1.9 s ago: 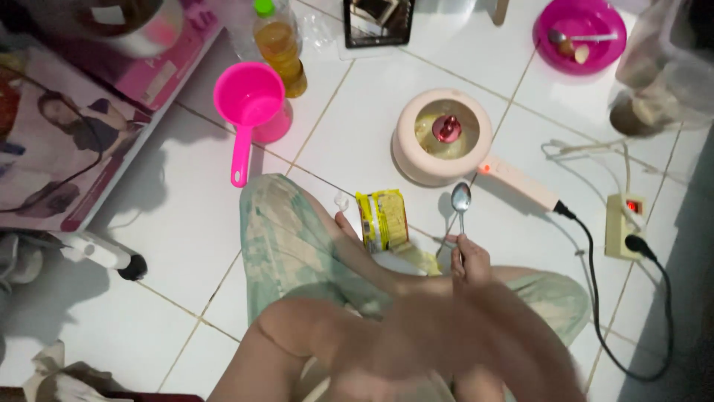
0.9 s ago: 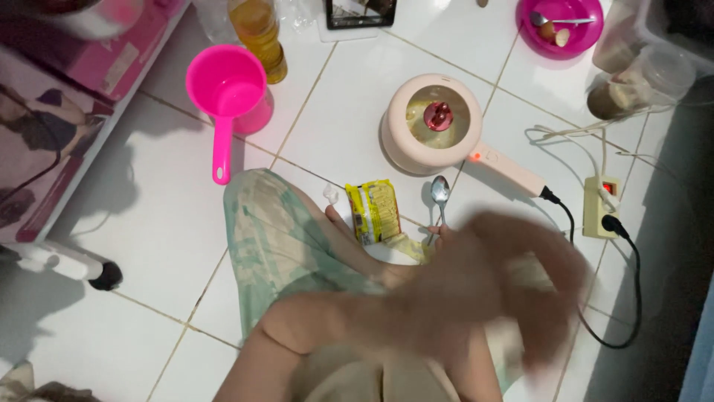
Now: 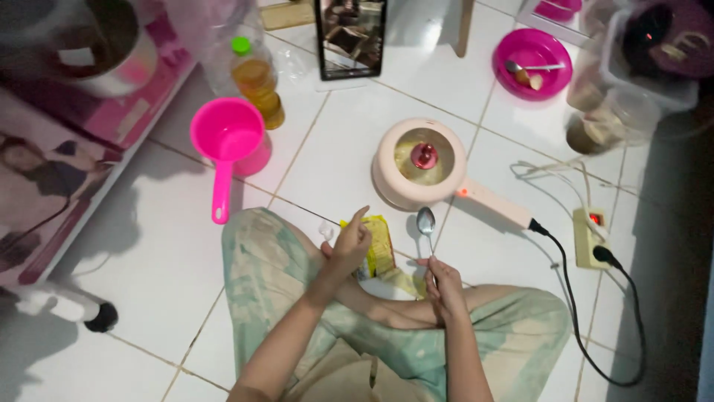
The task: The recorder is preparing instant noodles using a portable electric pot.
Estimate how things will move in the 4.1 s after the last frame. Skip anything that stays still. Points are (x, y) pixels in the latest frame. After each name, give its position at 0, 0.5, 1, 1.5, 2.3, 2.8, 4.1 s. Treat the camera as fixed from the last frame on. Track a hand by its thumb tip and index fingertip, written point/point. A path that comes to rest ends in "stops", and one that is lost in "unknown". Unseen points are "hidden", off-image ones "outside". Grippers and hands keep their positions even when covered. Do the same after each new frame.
metal spoon: (428, 239) (429, 242) (441, 236) (442, 236) (446, 239) (443, 240) (438, 232)
right hand: (432, 257)/(418, 263) (433, 257)/(420, 263) (444, 256)/(428, 261) stops

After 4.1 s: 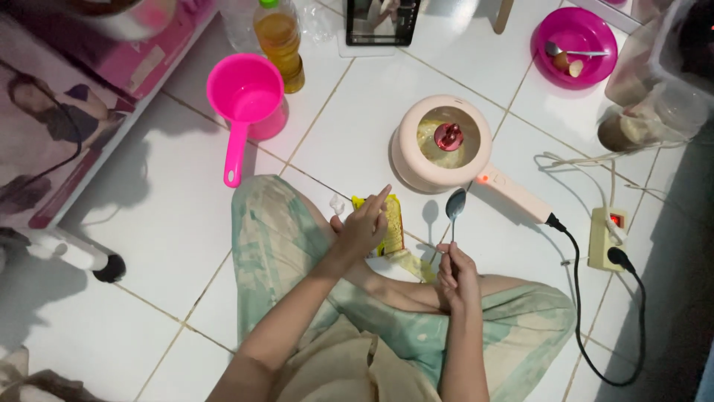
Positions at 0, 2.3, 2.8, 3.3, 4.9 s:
metal spoon: (454, 222) (415, 91) (429, 116) (430, 159) (421, 185)
small round translucent plastic tub: hidden hidden (64, 36) (245, 55) (213, 205)
right hand: (457, 245)/(440, 248) (405, 118)/(392, 123) (420, 142)/(406, 147) (422, 189)/(404, 196) (415, 206)/(399, 211)

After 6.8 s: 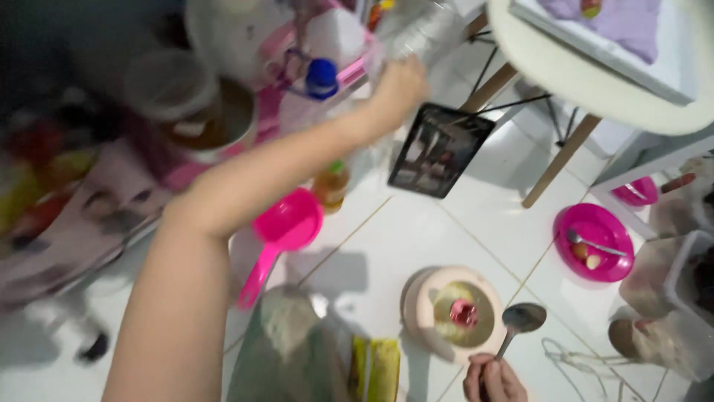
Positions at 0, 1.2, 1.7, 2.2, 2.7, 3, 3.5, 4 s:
clear rectangular plastic container: (418, 39) outside outside outside outside outside outside (366, 303)
clear drinking glass with printed logo: (426, 31) outside outside (154, 356) (164, 340) (156, 367) stops
left hand: (402, 93)/(407, 87) outside outside/(424, 401) (193, 378)/(122, 364) (192, 355)/(130, 349) outside (373, 390)/(380, 366) (347, 289)/(343, 272)

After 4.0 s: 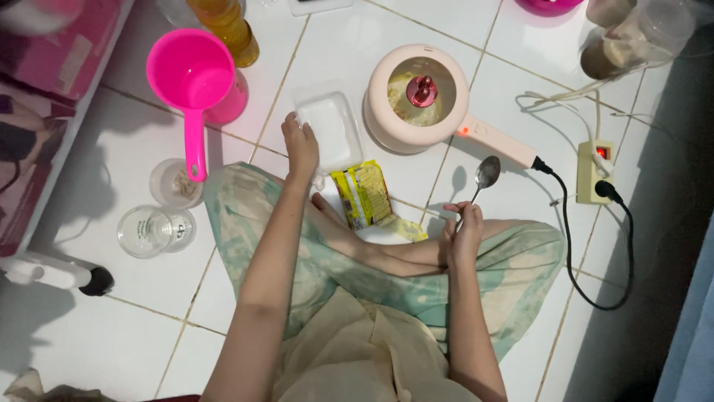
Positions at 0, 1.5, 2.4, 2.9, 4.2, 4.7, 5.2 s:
metal spoon: (477, 192) (480, 197) (476, 192) (437, 182) (444, 199) (443, 189) (466, 182)
clear rectangular plastic container: (329, 133) (347, 138) stops
left hand: (305, 125)/(295, 112) (417, 109)/(420, 89) (419, 121)/(420, 104) (445, 184)/(454, 192) (447, 199)/(448, 216) (446, 194)/(451, 202) (424, 202)/(427, 191)
right hand: (471, 205)/(462, 208) (474, 209)/(462, 205) (473, 208)/(459, 205) (443, 198)/(428, 208) (622, 160)/(637, 156) (458, 222)/(438, 219) (463, 200)/(451, 203)

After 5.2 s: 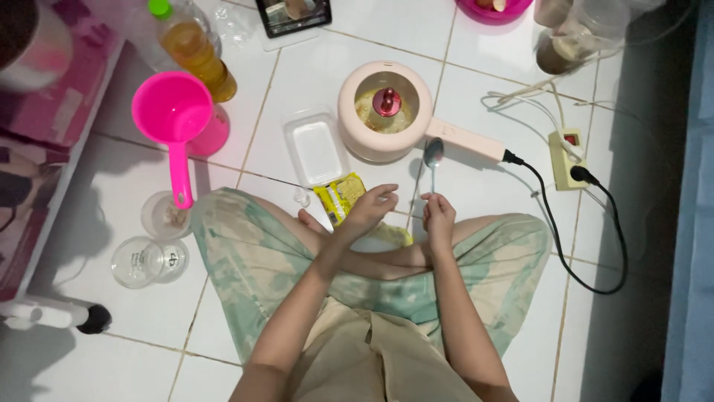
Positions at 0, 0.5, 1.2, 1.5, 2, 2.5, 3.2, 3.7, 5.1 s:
metal spoon: (433, 176) (440, 176) (436, 171) (438, 168) (443, 166) (415, 175) (443, 164) (456, 173) (453, 180)
left hand: (396, 199)/(398, 190) (403, 276)/(405, 268) (351, 197)/(357, 192) (333, 182)/(336, 170) (303, 181)/(301, 165) (305, 183)/(301, 172) (368, 178)/(367, 176) (262, 173)/(258, 184) (375, 99)/(367, 91)
right hand: (433, 194)/(423, 198) (438, 195)/(426, 198) (437, 191)/(426, 193) (440, 188)/(428, 191) (443, 188)/(431, 189) (422, 193)/(413, 195) (451, 187)/(437, 191) (464, 197)/(449, 200) (455, 201)/(442, 202)

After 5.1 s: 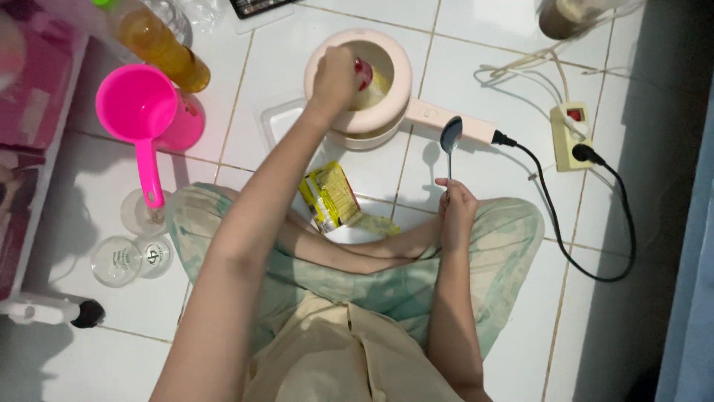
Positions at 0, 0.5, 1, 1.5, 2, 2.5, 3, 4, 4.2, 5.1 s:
metal spoon: (450, 160) (451, 158) (450, 159) (448, 159) (446, 159) (445, 160) (443, 160) (417, 89) (414, 87) (384, 90)
pink-rimmed glass pot lid with red knob: (358, 78) (357, 82) (359, 86) (360, 87) (359, 87) (359, 87) (358, 87) (333, 59) (330, 57) (327, 52)
left hand: (361, 75)/(352, 67) (361, 81)/(352, 73) (365, 85)/(356, 78) (363, 85)/(357, 79) (364, 85)/(357, 77) (364, 82)/(358, 77) (365, 82)/(357, 78) (337, 57)/(323, 53) (333, 55)/(319, 52) (330, 49)/(314, 48)
right hand: (452, 182)/(439, 183) (453, 181)/(438, 182) (451, 181)/(437, 182) (450, 181)/(435, 182) (448, 182)/(434, 182) (447, 182)/(433, 182) (446, 182)/(432, 183) (431, 87)/(433, 89) (425, 84)/(429, 78) (386, 92)/(387, 92)

